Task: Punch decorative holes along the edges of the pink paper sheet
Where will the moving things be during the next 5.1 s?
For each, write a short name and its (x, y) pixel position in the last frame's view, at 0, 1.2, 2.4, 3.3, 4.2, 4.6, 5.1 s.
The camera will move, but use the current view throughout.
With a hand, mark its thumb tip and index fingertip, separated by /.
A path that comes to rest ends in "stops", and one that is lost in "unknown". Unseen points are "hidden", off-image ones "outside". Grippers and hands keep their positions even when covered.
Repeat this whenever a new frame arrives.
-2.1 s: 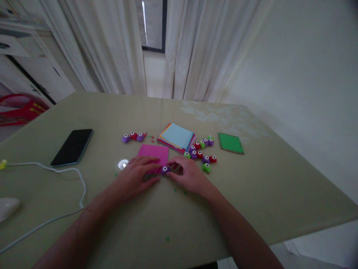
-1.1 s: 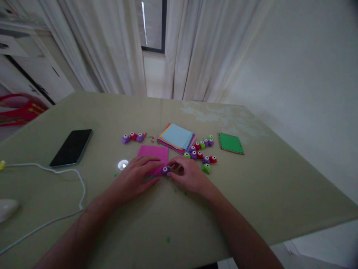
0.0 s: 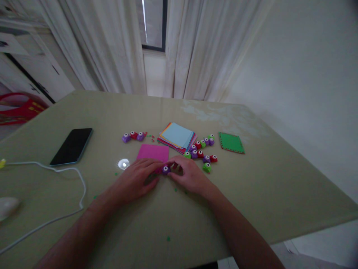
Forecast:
purple craft punch: (166, 170) (167, 172) (166, 170) (181, 159) (202, 155) stops
purple craft punch: (126, 138) (126, 138) (126, 138) (126, 138) (126, 138) (127, 138) (128, 146)
left hand: (156, 178)/(168, 166) (153, 177)/(165, 173) (153, 169)/(166, 166) (146, 158)/(141, 151) (144, 156)/(142, 150) (134, 146)/(129, 134) (131, 147)/(132, 141)
right hand: (169, 173)/(165, 167) (170, 173)/(163, 171) (170, 171)/(166, 161) (180, 161)/(178, 158) (173, 172)/(180, 180) (167, 169)/(170, 171) (177, 158)/(179, 152)

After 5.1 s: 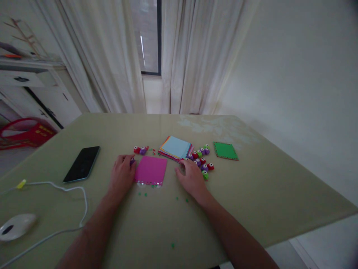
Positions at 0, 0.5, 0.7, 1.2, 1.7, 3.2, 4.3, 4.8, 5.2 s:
pink paper sheet: (151, 170) (151, 170) (151, 170) (156, 173) (151, 166) (153, 165) (153, 166) (157, 169) (159, 168)
purple craft punch: (132, 161) (163, 173) (176, 178) (175, 180) (174, 176) (172, 173) (170, 173) (167, 178) (169, 177)
left hand: (135, 161)/(135, 156) (161, 175)/(163, 168) (166, 180)/(167, 171) (154, 171)/(144, 168) (151, 165)/(141, 154) (153, 164)/(149, 161) (153, 164)/(149, 162) (157, 172)/(151, 154) (159, 181)/(161, 171)
right hand: (177, 168)/(178, 163) (164, 176)/(166, 169) (166, 176)/(163, 174) (173, 180)/(166, 171) (168, 180)/(168, 173) (172, 177)/(167, 170) (172, 178)/(166, 170) (170, 182)/(165, 176) (170, 180)/(166, 174)

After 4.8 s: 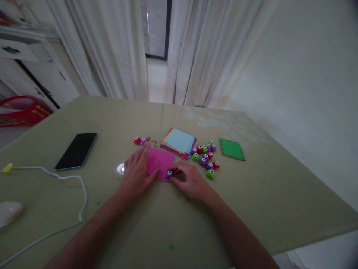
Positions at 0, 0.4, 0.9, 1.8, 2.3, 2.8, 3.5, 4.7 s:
left hand: (158, 166)/(153, 147) (159, 175)/(162, 165) (160, 174)/(162, 165) (164, 175)/(165, 164) stops

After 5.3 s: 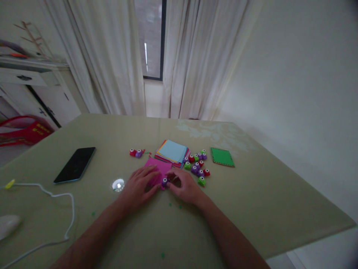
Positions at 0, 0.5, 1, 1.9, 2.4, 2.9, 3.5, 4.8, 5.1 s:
left hand: (159, 184)/(160, 172) (160, 187)/(162, 177) (160, 188)/(163, 179) (158, 183)/(163, 176) (159, 186)/(162, 174) (158, 188)/(165, 180) (161, 188)/(165, 176) (156, 188)/(163, 185) (155, 187)/(164, 184)
right hand: (167, 184)/(165, 176) (167, 187)/(164, 174) (167, 187)/(164, 175) (168, 181)/(167, 174) (167, 184)/(166, 173) (166, 185)/(166, 174) (166, 187)/(164, 174) (165, 186)/(162, 185) (165, 184)/(163, 183)

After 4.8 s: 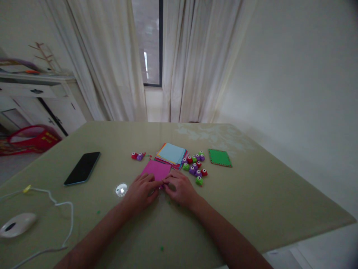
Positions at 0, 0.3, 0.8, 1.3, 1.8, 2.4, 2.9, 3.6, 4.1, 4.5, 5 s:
pink paper sheet: (156, 173) (155, 172) (155, 173) (155, 175) (154, 179) (152, 181) (145, 183) (148, 175) (149, 176) (148, 174) (148, 170)
purple craft punch: (163, 185) (163, 184) (165, 183) (169, 181) (177, 175) (184, 170) stops
purple craft punch: (140, 157) (140, 157) (140, 157) (140, 157) (140, 157) (140, 157) (139, 158) (167, 180) (167, 178) stops
left hand: (156, 188)/(163, 186) (155, 187)/(163, 185) (153, 183)/(151, 186) (156, 189)/(160, 181) (147, 181)/(148, 173) (147, 179)/(148, 177) (141, 180)/(140, 171) (142, 175)/(136, 165) (146, 179)/(147, 172) unknown
right hand: (164, 186)/(161, 185) (164, 185)/(162, 183) (168, 174)/(171, 178) (168, 184)/(166, 178) (175, 177)/(176, 174) (180, 168)/(179, 164) (136, 159)/(140, 156) (169, 184)/(161, 175) (167, 182)/(163, 177) stops

